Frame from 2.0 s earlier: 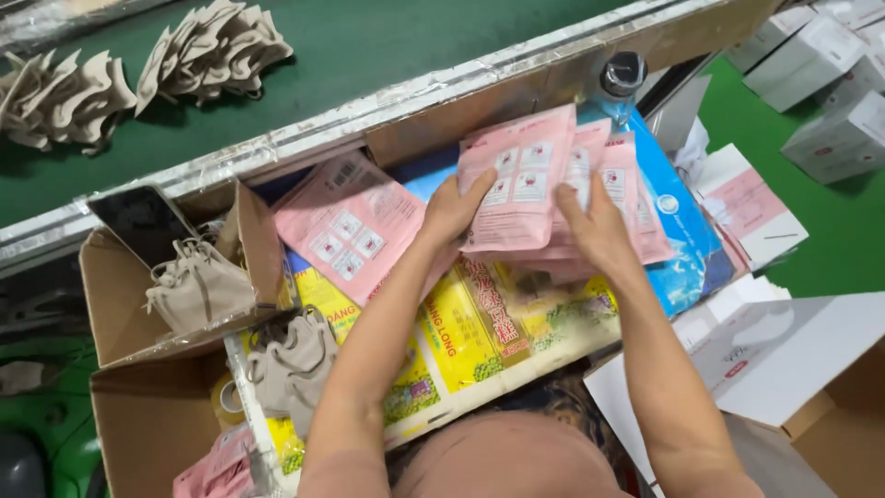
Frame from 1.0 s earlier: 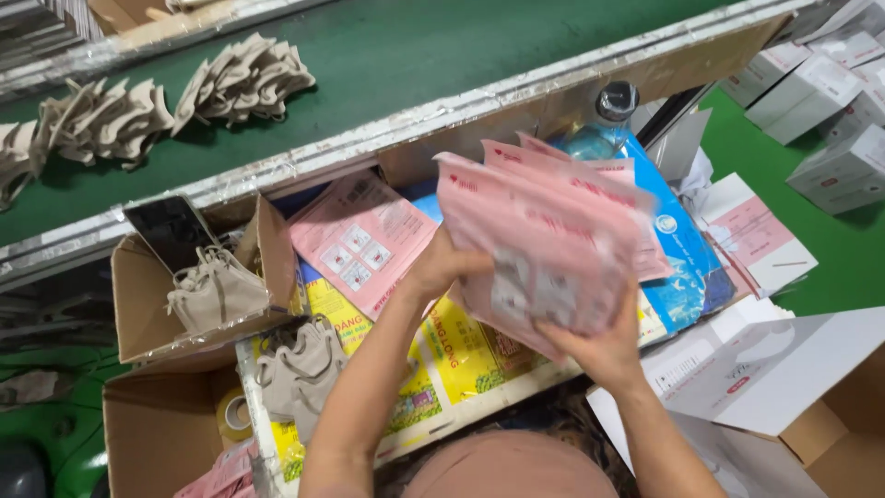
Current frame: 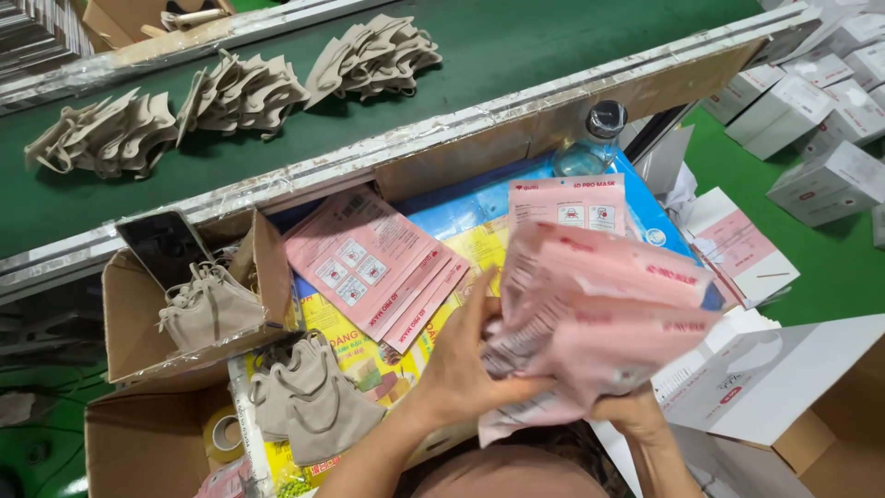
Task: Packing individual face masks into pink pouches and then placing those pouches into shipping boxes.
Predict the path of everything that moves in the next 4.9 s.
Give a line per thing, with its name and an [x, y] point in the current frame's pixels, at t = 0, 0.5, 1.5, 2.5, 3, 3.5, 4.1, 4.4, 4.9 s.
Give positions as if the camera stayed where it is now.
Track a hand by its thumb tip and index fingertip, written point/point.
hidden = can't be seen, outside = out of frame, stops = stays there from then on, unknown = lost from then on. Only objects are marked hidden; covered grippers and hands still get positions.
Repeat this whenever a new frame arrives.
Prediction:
bunch of filled pink pouches: [595, 329] [659, 381] outside hidden hidden hidden hidden hidden hidden
stack of beige face masks: [242, 94] [242, 94] [242, 94] [242, 94] [244, 92] [361, 76] [472, 306] [444, 351] [457, 348]
left hand: [543, 390]/[493, 264] [602, 419]/[626, 372] [772, 486]/[810, 495] [515, 227]/[492, 161] [287, 136]/[221, 63] [343, 101]/[350, 76] [404, 344]/[410, 298] [441, 382]/[411, 315] [452, 382]/[437, 321]
right hand: [591, 410]/[602, 326] [636, 353]/[637, 324] outside unknown

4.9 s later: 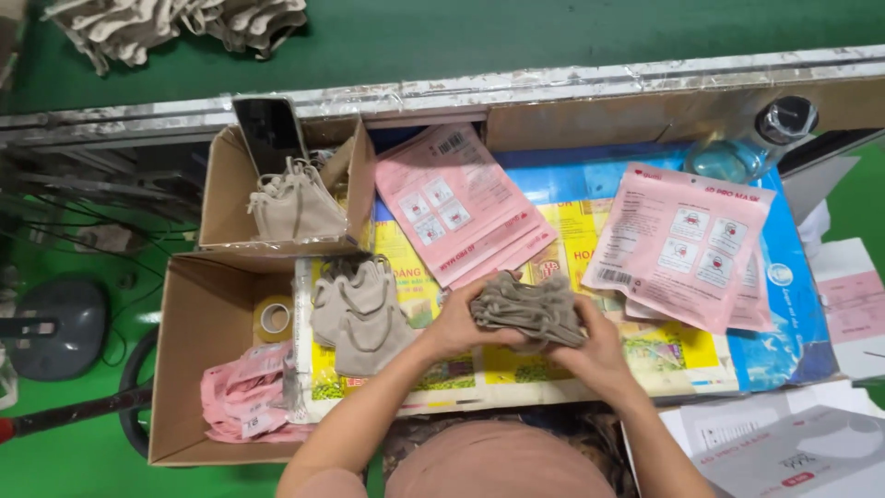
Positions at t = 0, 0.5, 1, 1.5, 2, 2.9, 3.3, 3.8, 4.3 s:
stack of beige face masks: [528, 310] [546, 321] [549, 368] [552, 388] [599, 289] [570, 277] [626, 305] [640, 343] hidden
pink mask pouch: [449, 196] [449, 196] [449, 196] [449, 196] [449, 196] [491, 236] [513, 226] [583, 291] [548, 392]
left hand: [517, 341]/[515, 277] [475, 322]/[538, 316] [530, 386]/[544, 332] [527, 388]/[543, 329] [486, 278]/[490, 252] [500, 259]/[497, 260] [549, 296]/[547, 286] [580, 365]/[579, 344] [579, 384]/[566, 354]
right hand: [545, 348]/[565, 293] [583, 345]/[591, 300] [550, 363]/[562, 316] [563, 383]/[564, 327] [558, 336]/[562, 307] [542, 302]/[547, 272] [570, 314]/[557, 294] [593, 356]/[594, 328] [591, 397]/[581, 364]

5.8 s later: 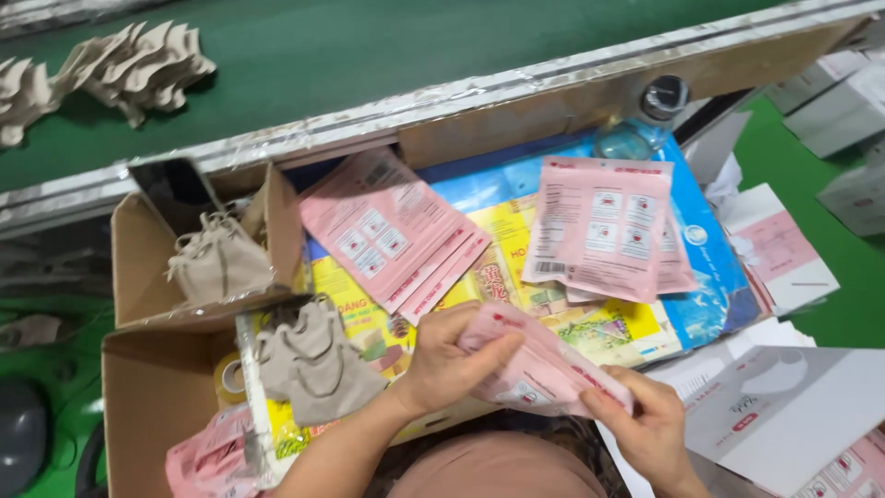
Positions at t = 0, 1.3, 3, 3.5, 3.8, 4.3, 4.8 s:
small stack of filled pink pouches: [603, 228] [634, 261] hidden hidden hidden hidden hidden
pink mask pouch: [539, 367] [622, 294] hidden hidden hidden hidden hidden
stack of beige face masks: [138, 72] [138, 72] [138, 72] [291, 25] [293, 19] [518, 209] [508, 275]
left hand: [514, 346]/[514, 330] [578, 312]/[538, 182] [393, 210]/[349, 157] [337, 93]/outside [330, 43]/[319, 14] [503, 216]/[509, 182] [473, 344]/[481, 291]
right hand: [591, 398]/[595, 381] [591, 345]/[652, 292] unknown

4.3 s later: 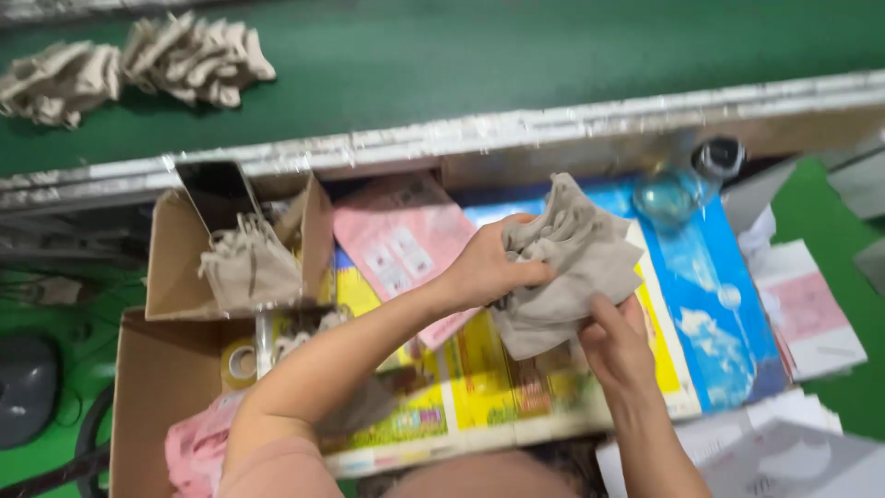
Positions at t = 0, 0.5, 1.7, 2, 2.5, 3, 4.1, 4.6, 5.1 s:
stack of beige face masks: [567, 266] [545, 320] [558, 345] [564, 351] [644, 408] [545, 359] [569, 315] [542, 303] [592, 332]
pink mask pouch: [404, 238] [404, 238] [404, 238] [404, 238] [404, 238] [404, 238] [415, 243] [446, 268] [460, 311]
left hand: [550, 269]/[557, 234] [502, 388]/[513, 332] [506, 395]/[519, 346] [498, 350]/[506, 328] [455, 324]/[526, 375] [505, 417]/[513, 353] [441, 304]/[445, 291] [466, 321]/[467, 313] [512, 368]/[510, 357]
right hand: [598, 304]/[603, 252] [565, 344]/[591, 302] [598, 384]/[586, 359] [610, 383]/[599, 336] [612, 418]/[611, 378] [560, 396]/[580, 336] [547, 327]/[544, 312] [521, 335]/[526, 308] [544, 356]/[543, 336]

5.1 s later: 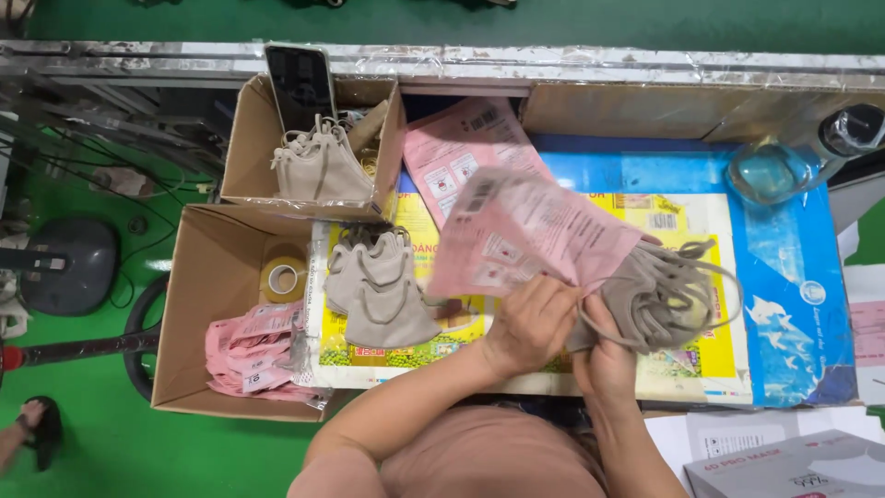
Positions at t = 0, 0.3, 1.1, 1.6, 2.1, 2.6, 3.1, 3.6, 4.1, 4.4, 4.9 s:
pink mask pouch: [528, 238] [552, 295] [598, 382] [612, 378] [587, 305] [727, 274] [727, 263] stops
stack of beige face masks: outside outside outside outside outside outside outside [569, 310] [598, 306] [591, 322] [615, 302]
left hand: [572, 305]/[573, 292] [588, 353]/[591, 334] [615, 367]/[613, 353] [610, 338]/[604, 329] [553, 224]/[562, 237] [674, 34]/outside [733, 50]/[786, 3] [550, 366]/[547, 261] [501, 281]/[560, 308] [549, 359]/[564, 278] [575, 369]/[588, 314]
right hand: [595, 309]/[596, 290] [589, 347]/[590, 324] [623, 386]/[629, 360] [638, 403]/[641, 390] [618, 364]/[639, 325] [752, 309]/[817, 298] [683, 302]/[755, 270] [565, 350]/[594, 287] [604, 350]/[615, 305] [595, 344]/[622, 291] [595, 364]/[609, 321]

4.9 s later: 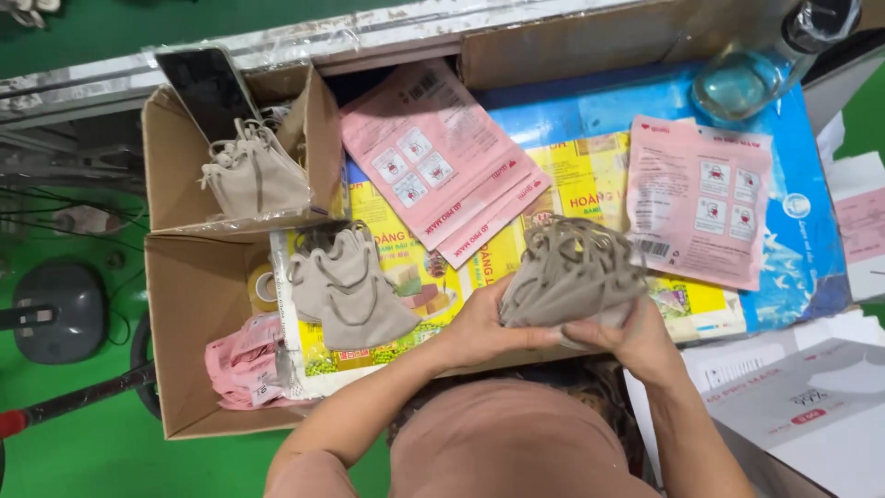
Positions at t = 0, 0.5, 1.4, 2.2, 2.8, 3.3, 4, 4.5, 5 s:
stack of beige face masks: [571, 277] [558, 326] [607, 242] [556, 264] [512, 285] [596, 381] hidden hidden hidden
pink mask pouch: [429, 149] [429, 149] [424, 150] [437, 213] [531, 250] [500, 301] [603, 325] [606, 359] [607, 315]
left hand: [546, 347]/[555, 285] [538, 333]/[548, 273] [463, 220]/[466, 200] [496, 222]/[489, 220] [589, 306]/[593, 277] [631, 335]/[604, 323] [613, 344]/[599, 304] [623, 352]/[625, 342] [598, 276]/[585, 279]
right hand: [573, 331]/[583, 283] [563, 327]/[578, 276] [561, 276]/[566, 252] [560, 262]/[556, 242] [570, 296]/[575, 273] [602, 354]/[592, 308] [613, 328]/[626, 318] [611, 353]/[618, 348] [653, 342]/[652, 323]

